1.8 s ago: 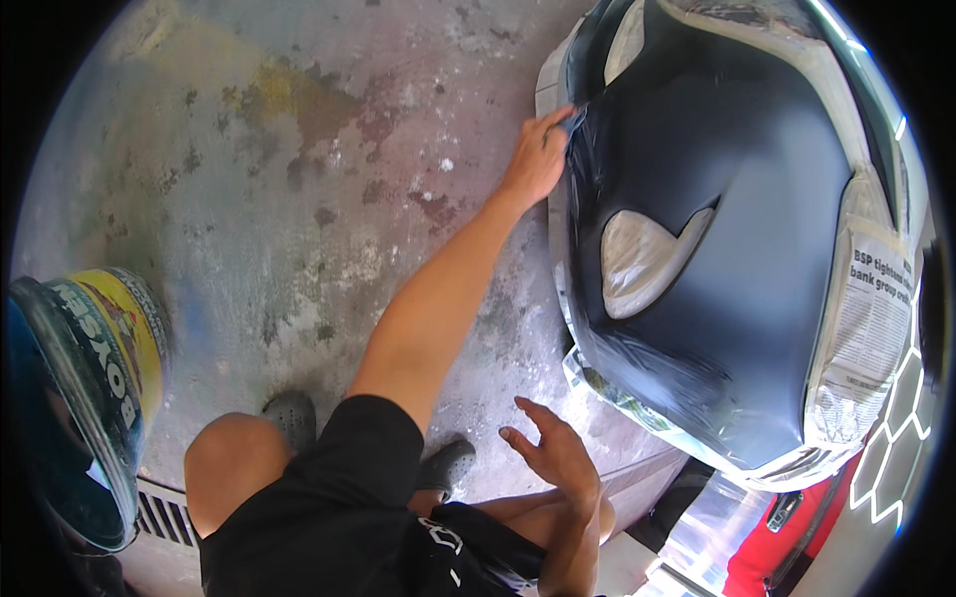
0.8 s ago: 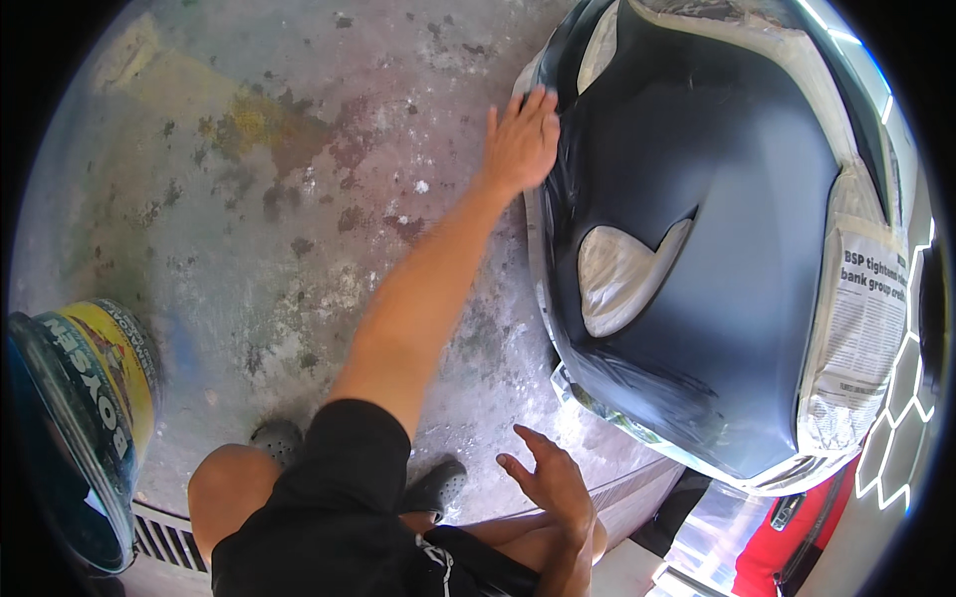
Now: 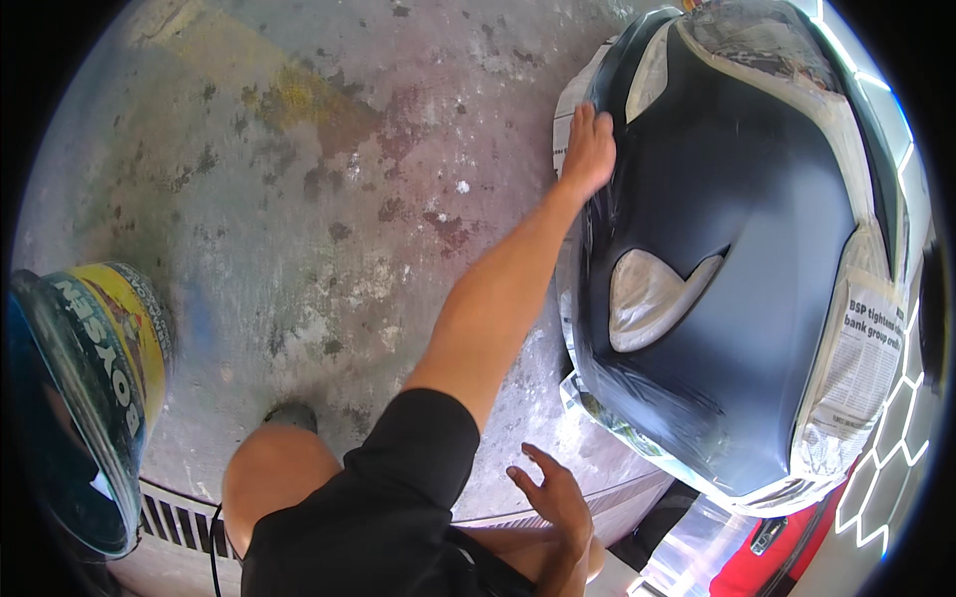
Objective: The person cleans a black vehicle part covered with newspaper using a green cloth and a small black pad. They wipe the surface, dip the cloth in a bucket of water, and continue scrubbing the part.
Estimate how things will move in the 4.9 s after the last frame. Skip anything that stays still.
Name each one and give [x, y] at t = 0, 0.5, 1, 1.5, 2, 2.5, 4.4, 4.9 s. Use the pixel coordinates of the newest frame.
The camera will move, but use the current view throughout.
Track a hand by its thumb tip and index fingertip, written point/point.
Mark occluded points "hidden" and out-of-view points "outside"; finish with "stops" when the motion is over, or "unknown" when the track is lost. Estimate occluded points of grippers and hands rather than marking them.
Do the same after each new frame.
small black sanding pad: [607, 169] [607, 195] hidden hidden hidden [129, 200] [431, 383] hidden
left hand: [602, 120]/[593, 105] [611, 203]/[591, 184] [602, 184]/[576, 163] [566, 123]/[560, 121] [595, 81]/[584, 76] [625, 85]/[607, 77] [597, 262]/[606, 219] [593, 392]/[597, 349]
right hand: [511, 469]/[526, 446] [530, 484]/[551, 457] [544, 491]/[564, 451] [528, 400]/[525, 408] [515, 396]/[505, 403] [489, 415]/[482, 427] [524, 529]/[530, 525] [547, 512]/[541, 511]

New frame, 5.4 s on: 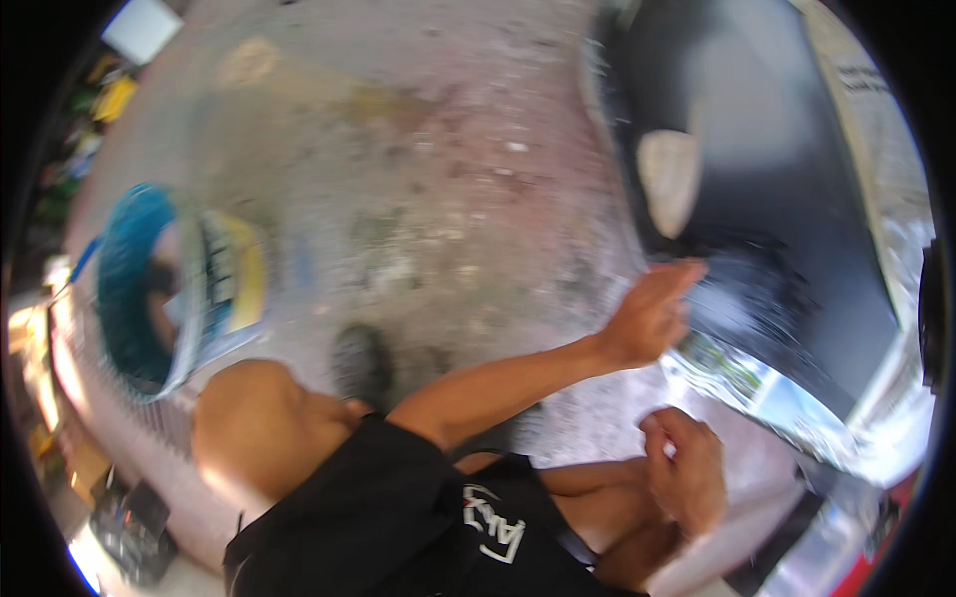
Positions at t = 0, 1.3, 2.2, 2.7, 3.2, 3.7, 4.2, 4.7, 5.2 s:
small black sanding pad: hidden hidden hidden [753, 8] [787, 47] [774, 17] outside [768, 4] [774, 17]
left hand: [678, 307]/[697, 266] [115, 195]/[135, 184] [535, 58]/[531, 54] [801, 45]/[762, 5] [815, 74]/[800, 44] [803, 48]/[785, 17] [788, 26]/outside [803, 87]/[804, 74] [795, 86]/[812, 96]
right hand: [654, 425]/[646, 430] [533, 387]/[551, 379] [526, 360]/[538, 359] [534, 374]/[548, 374] [553, 374]/[570, 373] [551, 378]/[568, 373] [539, 385]/[559, 377] [536, 388]/[557, 383] [529, 378]/[550, 372]

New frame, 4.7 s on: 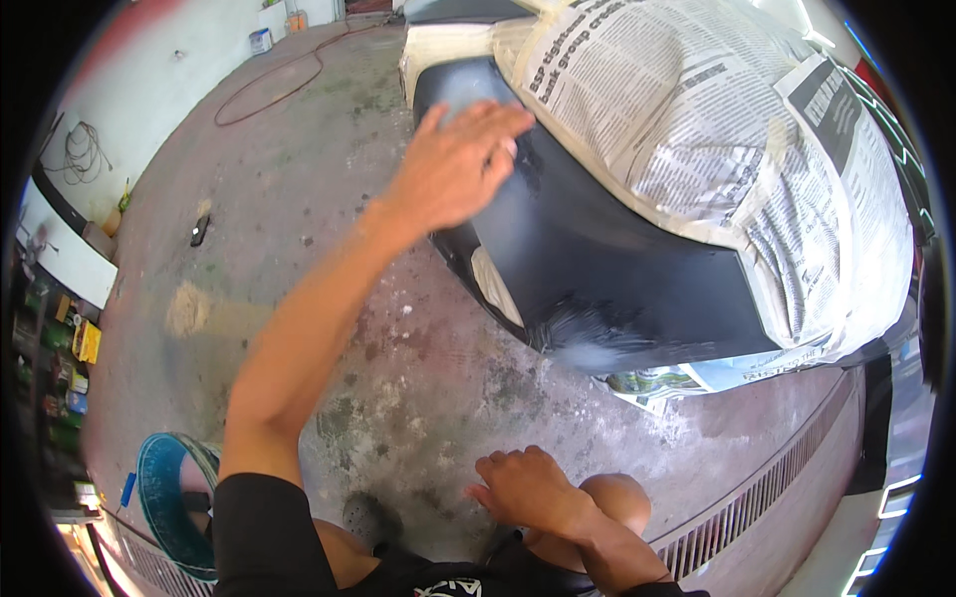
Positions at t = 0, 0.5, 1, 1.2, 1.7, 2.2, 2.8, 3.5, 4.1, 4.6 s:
small black sanding pad: [467, 82] [474, 93] [482, 104] [468, 81] hidden hidden hidden [438, 100] [431, 86] [539, 165]
left hand: [515, 143]/[525, 117] [505, 153]/[535, 134] [486, 124]/[507, 98] [481, 97]/[490, 70] [483, 103]/[493, 74] [455, 87]/[456, 59] [482, 114]/[494, 89] [457, 109]/[460, 81] [444, 90]/[447, 64] [540, 204]/[553, 157]
right hand: [469, 490]/[490, 480] [465, 485]/[485, 474] [456, 475]/[476, 468] [458, 477]/[477, 469] [459, 483]/[480, 474] [462, 483]/[482, 474] [453, 492]/[475, 484] [457, 500]/[476, 487] [457, 488]/[476, 479] [469, 486]/[487, 476]

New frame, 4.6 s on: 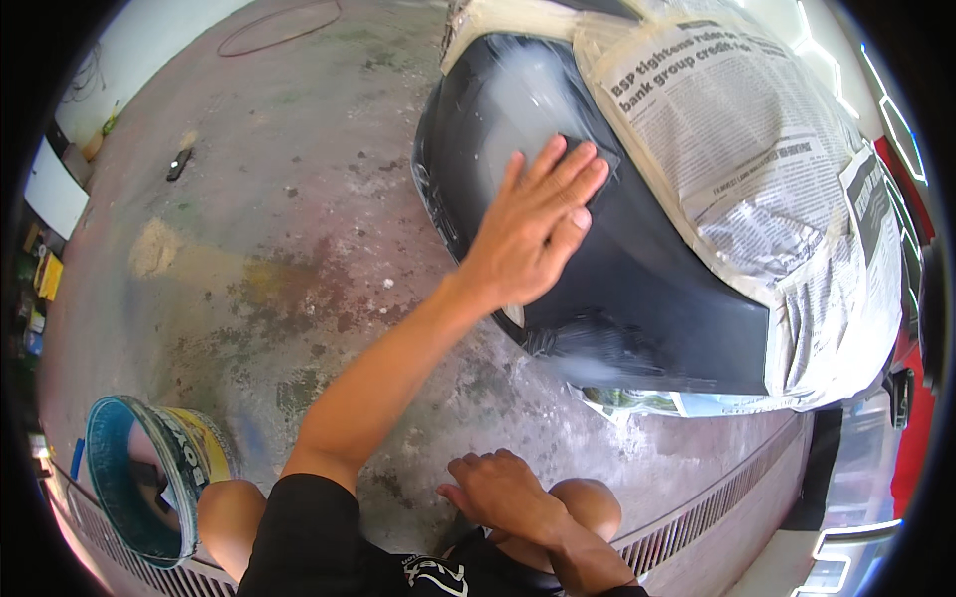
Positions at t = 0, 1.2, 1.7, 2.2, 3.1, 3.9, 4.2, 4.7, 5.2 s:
small black sanding pad: [586, 170] [572, 160] [573, 156] [541, 114] [498, 66] [524, 181] [545, 283] [532, 229] [476, 113]
left hand: [581, 212]/[597, 165] [594, 190]/[615, 186] [592, 163]/[614, 146] [602, 260]/[619, 204] [526, 76]/[503, 55] [570, 206]/[522, 159] [587, 318]/[550, 255] [569, 253]/[530, 200] [510, 124]/[475, 100]
right hand: [443, 487]/[460, 477] [417, 497]/[434, 484] [415, 506]/[432, 490] [434, 501]/[454, 492] [487, 474]/[507, 470] [475, 466]/[487, 463] [481, 477]/[499, 473] [474, 478]/[490, 474] [473, 484]/[490, 484]

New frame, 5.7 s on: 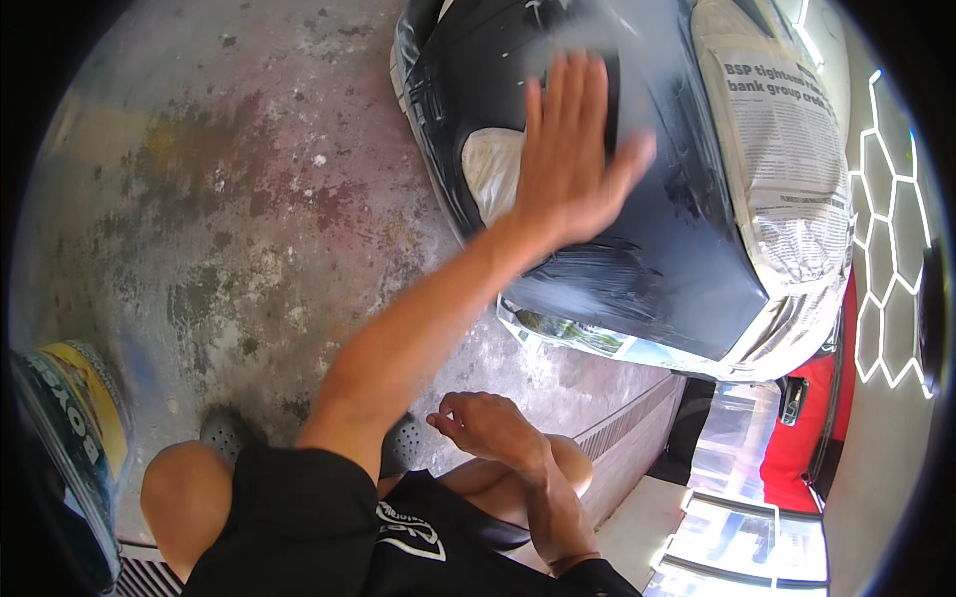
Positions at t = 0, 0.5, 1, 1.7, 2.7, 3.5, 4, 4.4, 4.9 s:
small black sanding pad: [589, 87] [643, 218] [644, 102] [631, 149] [584, 60] [620, 119] [617, 56] [615, 34] [525, 80]
left hand: [650, 147]/[590, 60] [676, 281]/[651, 171] [703, 174]/[650, 71] [694, 237]/[639, 125] [658, 131]/[577, 44] [675, 220]/[628, 100] [713, 142]/[622, 31] [670, 74]/[618, 11] [537, 93]/[532, 51]
right hand: [433, 416]/[446, 413] [422, 411]/[436, 406] [427, 409]/[437, 404] [433, 400]/[445, 395] [419, 415]/[434, 415] [424, 428]/[438, 420] [420, 425]/[437, 421] [414, 418]/[430, 413] [427, 406]/[447, 406]

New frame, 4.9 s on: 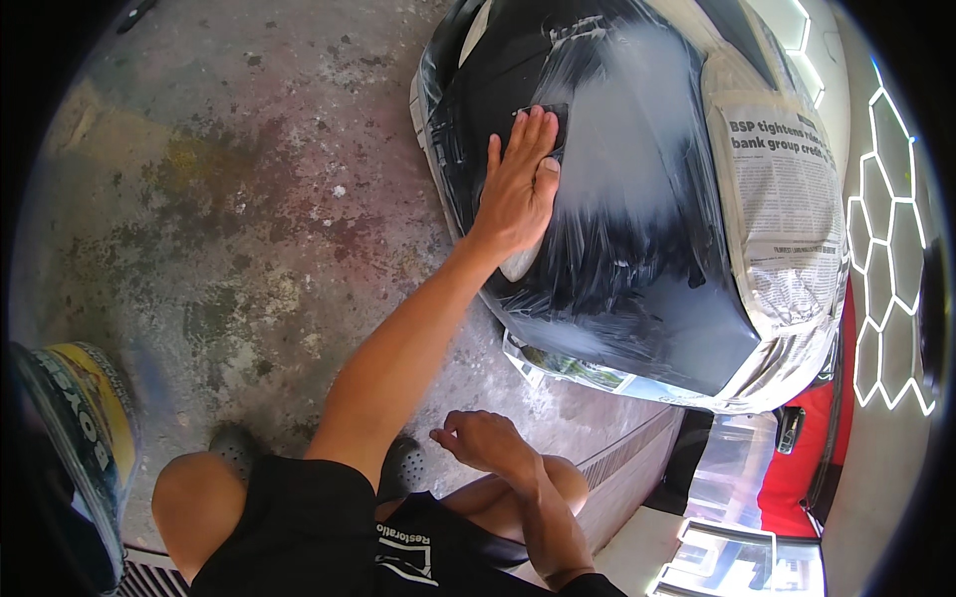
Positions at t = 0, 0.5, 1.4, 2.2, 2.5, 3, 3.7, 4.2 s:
small black sanding pad: [544, 131] [546, 100] [517, 160] [517, 54] [487, 85] [498, 145] [515, 156] [514, 140]
left hand: [554, 145]/[551, 102] [550, 127]/[559, 83] [522, 187]/[534, 143] [535, 68]/[520, 36] [512, 113]/[497, 80] [507, 182]/[516, 139] [513, 200]/[535, 161] [519, 183]/[541, 141]
right hand: [434, 434]/[452, 435] [425, 435]/[442, 439] [432, 425]/[448, 427] [417, 438]/[432, 440] [421, 425]/[435, 428] [414, 428]/[431, 427] [420, 427]/[437, 425] [422, 426]/[438, 424]

